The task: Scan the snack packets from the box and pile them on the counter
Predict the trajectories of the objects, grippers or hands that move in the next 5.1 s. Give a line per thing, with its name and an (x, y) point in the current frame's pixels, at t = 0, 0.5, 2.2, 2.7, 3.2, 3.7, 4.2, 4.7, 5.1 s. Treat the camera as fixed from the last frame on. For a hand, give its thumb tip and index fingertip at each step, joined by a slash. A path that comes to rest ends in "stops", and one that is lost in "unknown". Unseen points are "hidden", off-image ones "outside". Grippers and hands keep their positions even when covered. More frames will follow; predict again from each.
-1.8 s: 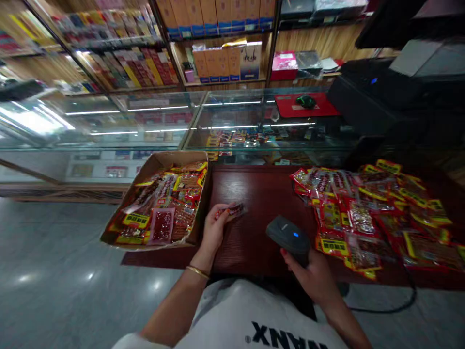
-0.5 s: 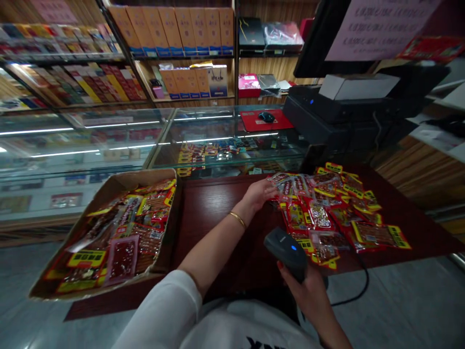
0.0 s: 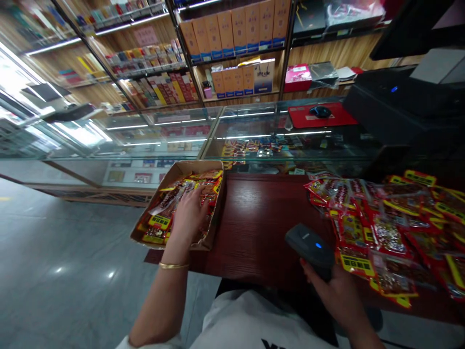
gray handheld barcode scanner: (310, 248) (315, 255) (327, 270) (312, 260) (314, 262) (315, 263) (309, 260) (320, 261) (327, 265)
small orange-brown snack packet: hidden (207, 185) (330, 180) (338, 179) (338, 179) (338, 179) (338, 179) hidden hidden
small red-edged snack packet: hidden hidden hidden (210, 194) (204, 179) (247, 222) (250, 217) (278, 210) (339, 183)
left hand: (207, 201)/(208, 187) (204, 191)/(206, 192) (334, 188)/(338, 180) (204, 205)/(208, 189) (193, 186)/(199, 176) (250, 221)/(248, 214) (244, 221)/(240, 212) (276, 208)/(272, 194) (307, 195)/(304, 179)
right hand: (302, 262)/(303, 265) (307, 269)/(307, 270) (326, 284)/(321, 275) (309, 274)/(305, 265) (310, 276)/(308, 272) (314, 278)/(309, 270) (307, 276)/(302, 270) (319, 276)/(312, 268) (324, 280)/(320, 271)

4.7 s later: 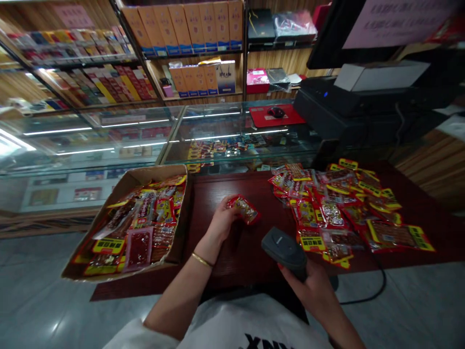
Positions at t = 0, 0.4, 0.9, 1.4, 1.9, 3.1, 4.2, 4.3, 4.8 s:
gray handheld barcode scanner: (284, 250) (290, 253) (275, 249) (279, 250) (280, 253) (291, 256) (278, 252) (277, 253) (274, 250)
small red-edged snack packet: (244, 209) (292, 177) (292, 177) (292, 177) (292, 177) hidden hidden hidden hidden
yellow-ended spicy strip packet: hidden hidden (154, 228) (153, 213) (223, 229) (304, 180) stops
glossy red rectangular snack packet: (139, 247) (139, 247) (139, 247) (139, 247) (139, 247) (139, 247) (205, 222) (212, 219) (223, 230)
left hand: (242, 208)/(239, 194) (268, 191)/(265, 177) (155, 242)/(167, 225) (158, 219)/(159, 214) (226, 235)/(231, 229) (275, 194)/(273, 186) (208, 205)/(221, 210) (206, 201)/(229, 207) (228, 236)/(234, 220)
right hand: (283, 265)/(279, 258) (288, 267)/(285, 260) (271, 266)/(270, 259) (275, 266)/(275, 259) (277, 268)/(274, 263) (288, 271)/(286, 266) (273, 268)/(271, 263) (274, 269)/(272, 266) (272, 266)/(270, 259)

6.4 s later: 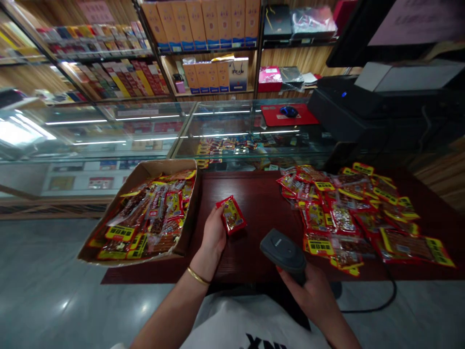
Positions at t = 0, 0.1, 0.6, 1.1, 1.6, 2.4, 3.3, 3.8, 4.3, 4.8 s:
gray handheld barcode scanner: (283, 253) (290, 253) (305, 256) (284, 250) (286, 252) (291, 251) (275, 260) (270, 267) (294, 257) (307, 265)
glossy red rectangular snack packet: (232, 214) (247, 210) (292, 185) hidden hidden hidden hidden hidden hidden hidden
long clear snack stick packet: (156, 208) (156, 208) (156, 208) (156, 208) (160, 208) (204, 204) (225, 221) (232, 224) (264, 211) (328, 181)
left hand: (227, 206)/(226, 205) (242, 203)/(240, 201) (285, 193)/(284, 185) (164, 222)/(145, 204) (168, 224)/(169, 213) (191, 206)/(186, 206) (224, 206)/(223, 201) (235, 209)/(234, 204) (255, 202)/(254, 201) (318, 186)/(319, 179)
right hand: (282, 268)/(279, 263) (289, 268)/(285, 263) (296, 272)/(296, 267) (278, 267)/(277, 264) (281, 268)/(280, 263) (286, 267)/(285, 263) (277, 275)/(273, 263) (274, 282)/(265, 267) (293, 272)/(288, 258) (307, 280)/(301, 268)

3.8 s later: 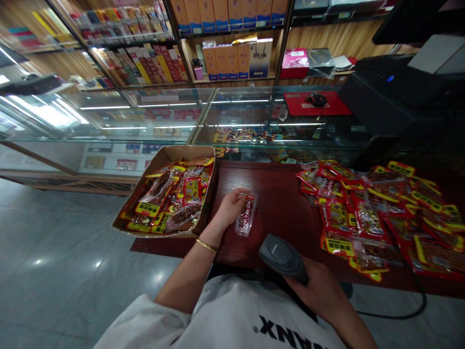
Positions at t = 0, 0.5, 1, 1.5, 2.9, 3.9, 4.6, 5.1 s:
gray handheld barcode scanner: (283, 257) (310, 251) (324, 261) (299, 248) (302, 250) (355, 273) (315, 252) (299, 251)
long clear snack stick packet: (246, 212) (279, 203) (356, 178) (363, 180) stops
clear dark-red snack packet: (183, 215) (183, 215) (183, 215) (184, 212) (247, 218) (319, 203) (316, 216) (316, 216)
left hand: (251, 198)/(251, 193) (273, 192)/(271, 192) (346, 182)/(348, 174) (187, 214)/(186, 202) (249, 209)/(255, 208) (314, 211)/(318, 202) (200, 192)/(203, 184) (195, 197)/(194, 198)
right hand: (287, 272)/(278, 257) (308, 265)/(303, 251) (323, 275)/(316, 263) (295, 260)/(291, 255) (299, 262)/(295, 254) (342, 283)/(338, 281) (305, 266)/(304, 266) (292, 266)/(291, 262)

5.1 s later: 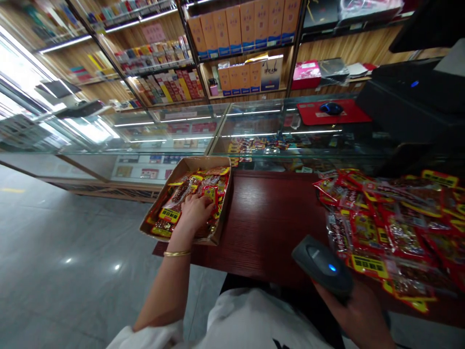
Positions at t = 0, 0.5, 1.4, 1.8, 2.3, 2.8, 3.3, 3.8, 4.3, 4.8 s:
gray handheld barcode scanner: (322, 266) (324, 268) (318, 258) (321, 258) (347, 264) (354, 271) (332, 258) (336, 260) (339, 263) (326, 262)
red-bordered yellow-green snack packet: (209, 196) (202, 191) (266, 205) (264, 205) (298, 208) (356, 213) stops
yellow-ended spicy strip packet: hidden hidden (200, 227) (200, 227) (200, 227) (200, 227) (196, 229) (200, 217) (261, 220) (262, 230)
left hand: (212, 205)/(211, 206) (207, 195)/(207, 188) (267, 207)/(266, 198) (267, 206)/(267, 198) (300, 210)/(299, 202) (322, 223)/(329, 212) (199, 226)/(205, 215) (198, 227)/(195, 225) (264, 223)/(266, 209) (269, 215)/(278, 222)
right hand: (315, 282)/(313, 277) (319, 280)/(314, 271) (315, 272)/(310, 267) (317, 272)/(315, 268) (338, 276)/(336, 270) (341, 284)/(341, 278) (320, 275)/(318, 268) (326, 277)/(326, 270) (325, 278)/(324, 275) (320, 277)/(317, 269)

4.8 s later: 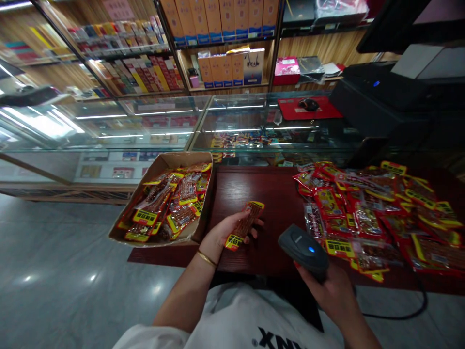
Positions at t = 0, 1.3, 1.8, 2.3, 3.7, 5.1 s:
gray handheld barcode scanner: (303, 250) (332, 263) (327, 260) (301, 252) (310, 253) (316, 257)
yellow-ended spicy strip packet: (244, 226) (301, 206) (348, 206) stops
yellow-ended spicy strip packet: (183, 216) (183, 216) (183, 216) hidden (229, 216) (268, 210)
left hand: (251, 210)/(260, 216) (311, 197)/(313, 194) (276, 201)/(279, 195) unknown
right hand: (298, 265)/(296, 258) (323, 273)/(319, 265) (314, 275)/(313, 269) (295, 266)/(292, 262) (303, 269)/(301, 264) (312, 271)/(307, 262)

